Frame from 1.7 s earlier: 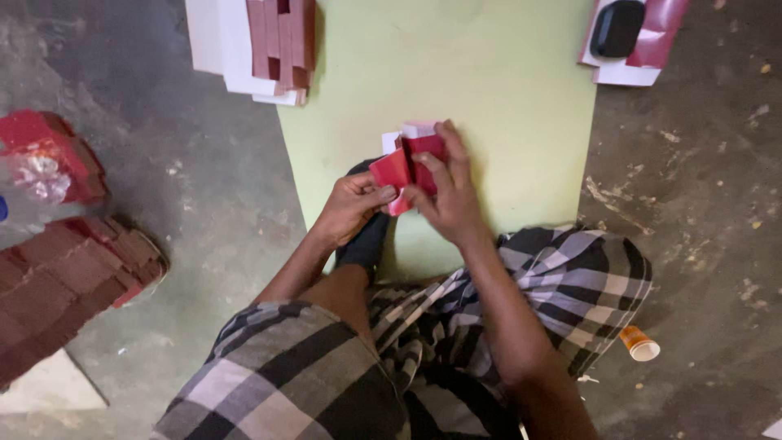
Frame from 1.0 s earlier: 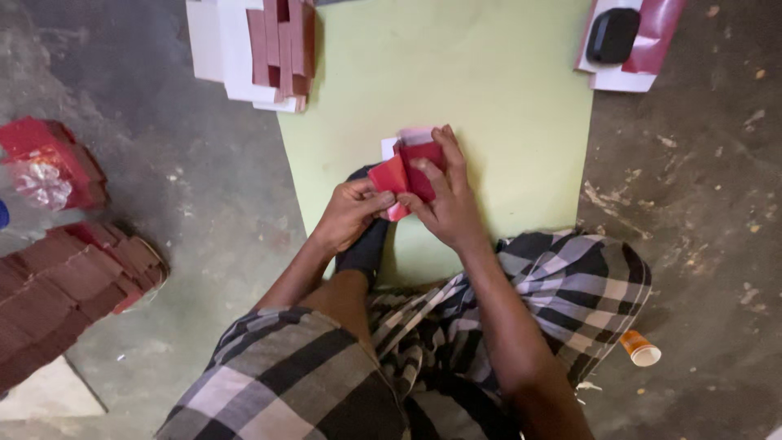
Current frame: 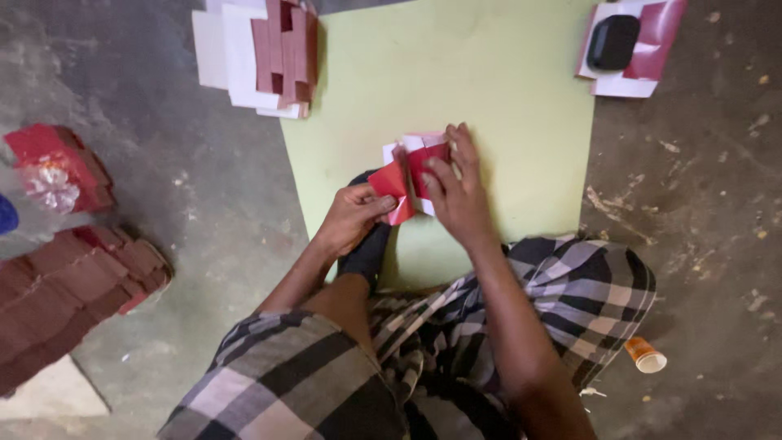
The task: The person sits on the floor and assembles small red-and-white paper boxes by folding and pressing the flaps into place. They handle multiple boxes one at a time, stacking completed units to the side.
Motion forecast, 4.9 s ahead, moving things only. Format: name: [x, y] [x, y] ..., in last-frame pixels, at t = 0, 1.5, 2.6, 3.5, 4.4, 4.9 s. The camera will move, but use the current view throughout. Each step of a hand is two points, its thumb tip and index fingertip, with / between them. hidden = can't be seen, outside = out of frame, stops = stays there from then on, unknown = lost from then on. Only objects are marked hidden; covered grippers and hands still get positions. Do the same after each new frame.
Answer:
bunch of red-and-white box blanks: [409, 176] [424, 170] [391, 161] [417, 157] [488, 31] [580, 15]
black rounded case: [613, 43] [613, 43] [613, 43] [613, 43] [628, 22] outside
left hand: [388, 196]/[394, 191] [423, 201]/[423, 114] [396, 160]/[384, 151] [403, 161]/[401, 138] [484, 45]/[480, 40] [572, 14]/outside
right hand: [417, 178]/[424, 159] [427, 146]/[420, 138] [448, 168]/[411, 180] [453, 154]/[443, 154] [606, 84]/[653, 12] [696, 70]/outside

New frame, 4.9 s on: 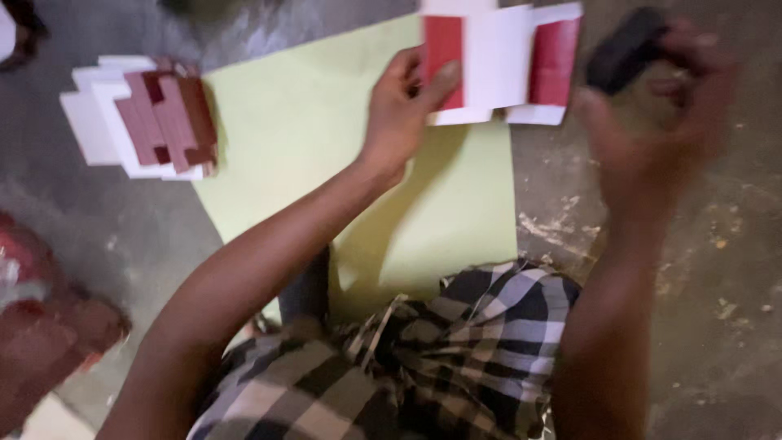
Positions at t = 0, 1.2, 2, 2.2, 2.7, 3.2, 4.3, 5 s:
black rounded case: [626, 51] [509, 67] stops
bunch of red-and-white box blanks: [141, 121] [143, 135] [228, 337] [288, 373] [334, 296] [331, 292] [328, 253] [328, 248]
left hand: [455, 63]/[443, 43] [181, 143]/[154, 128] [312, 284]/[312, 256] [314, 277]/[306, 237] [345, 238]/[353, 222] [357, 224]/[354, 207] [350, 247]/[359, 224] [356, 249]/[352, 226]
right hand: [571, 101]/[641, 41] [349, 304]/[344, 285] [336, 281]/[320, 256] [375, 279]/[355, 262] [369, 241]/[372, 218] [369, 231]/[375, 206] [385, 239]/[389, 237] [396, 233]/[406, 222]

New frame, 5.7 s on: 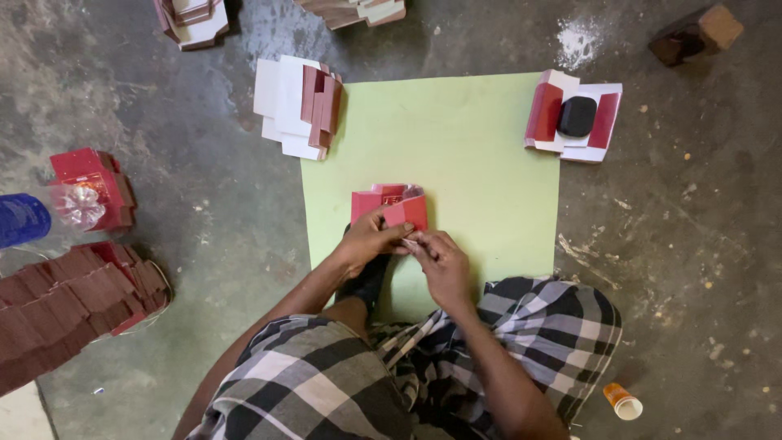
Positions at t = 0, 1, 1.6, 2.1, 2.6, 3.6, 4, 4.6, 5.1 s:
bunch of red-and-white box blanks: [392, 213] [396, 213] [386, 217] [400, 218] [406, 209] stops
left hand: [408, 224]/[411, 222] [395, 230]/[397, 230] [394, 226]/[397, 224] [399, 229]/[403, 225] [404, 223]/[409, 218] stops
right hand: [414, 246]/[412, 236] [422, 223]/[426, 211] [420, 252]/[420, 241] [436, 232]/[438, 222] [438, 227]/[458, 201] [447, 222]/[448, 210] [436, 221]/[438, 215] [450, 218]/[452, 205] [436, 222]/[439, 215]

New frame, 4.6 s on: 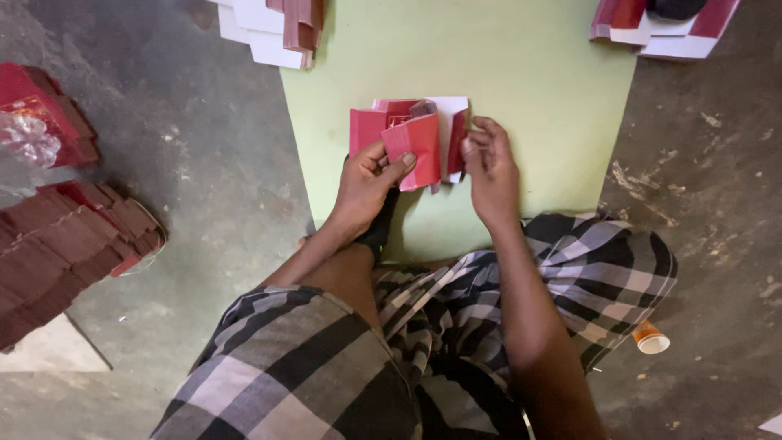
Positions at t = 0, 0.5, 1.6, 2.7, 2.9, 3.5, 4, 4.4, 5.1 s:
bunch of red-and-white box blanks: [411, 142] [406, 147] [395, 159] [404, 156] [404, 154] [401, 155] [401, 145] [403, 146] [405, 153]
left hand: [408, 161]/[414, 149] [407, 162]/[414, 150] [393, 185]/[399, 176] [407, 170]/[415, 155] [407, 166]/[414, 155] [405, 166]/[408, 162] [406, 164]/[411, 154] [408, 167]/[415, 151] [410, 167]/[417, 151]
right hand: [464, 149]/[467, 130] [446, 157]/[450, 146] [445, 299]/[446, 295] [442, 162]/[453, 138] [440, 157]/[454, 131] stops

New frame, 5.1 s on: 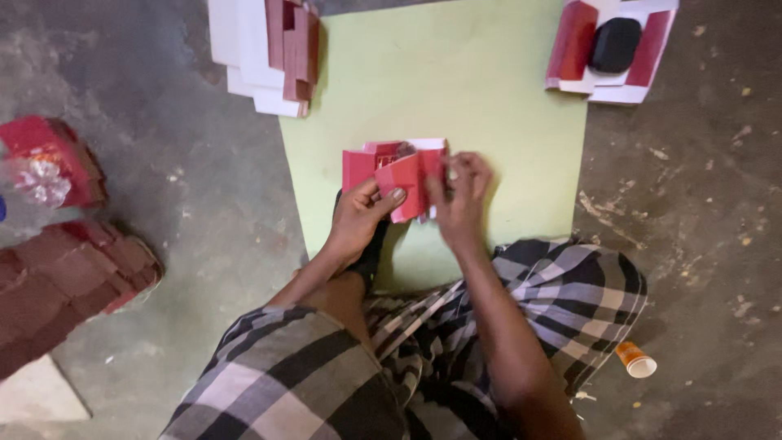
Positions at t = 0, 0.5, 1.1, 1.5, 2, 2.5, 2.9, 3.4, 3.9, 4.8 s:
left hand: [400, 191]/[407, 177] [398, 188]/[406, 177] [396, 189]/[403, 176] [399, 189]/[407, 181] [396, 193]/[392, 197] [389, 191]/[392, 190] stops
right hand: [425, 182]/[437, 161] [423, 179]/[435, 160] [424, 180]/[433, 160] [430, 177]/[437, 159] [427, 250]/[426, 240] [420, 179]/[432, 159] stops

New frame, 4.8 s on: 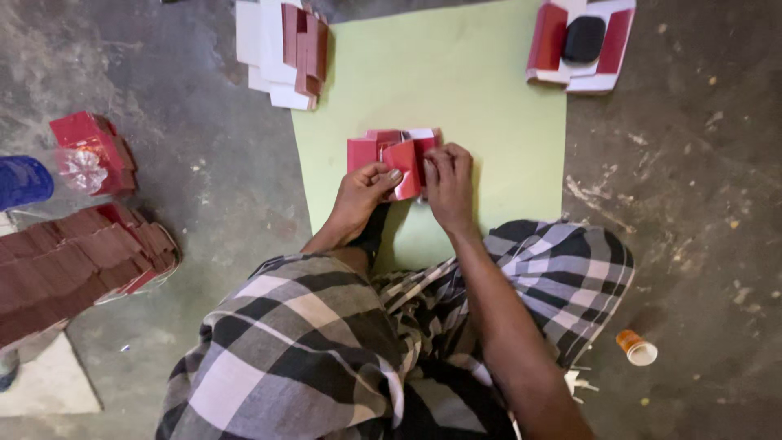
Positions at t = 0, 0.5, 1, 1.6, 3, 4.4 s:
bunch of red-and-white box blanks: [395, 163] [392, 159] [390, 169] [389, 163] [399, 151] [408, 150]
left hand: [394, 175]/[397, 176] [394, 173]/[397, 175] [393, 174]/[395, 176] [394, 174]/[395, 177] [424, 166]/[437, 120] [394, 174]/[399, 162]

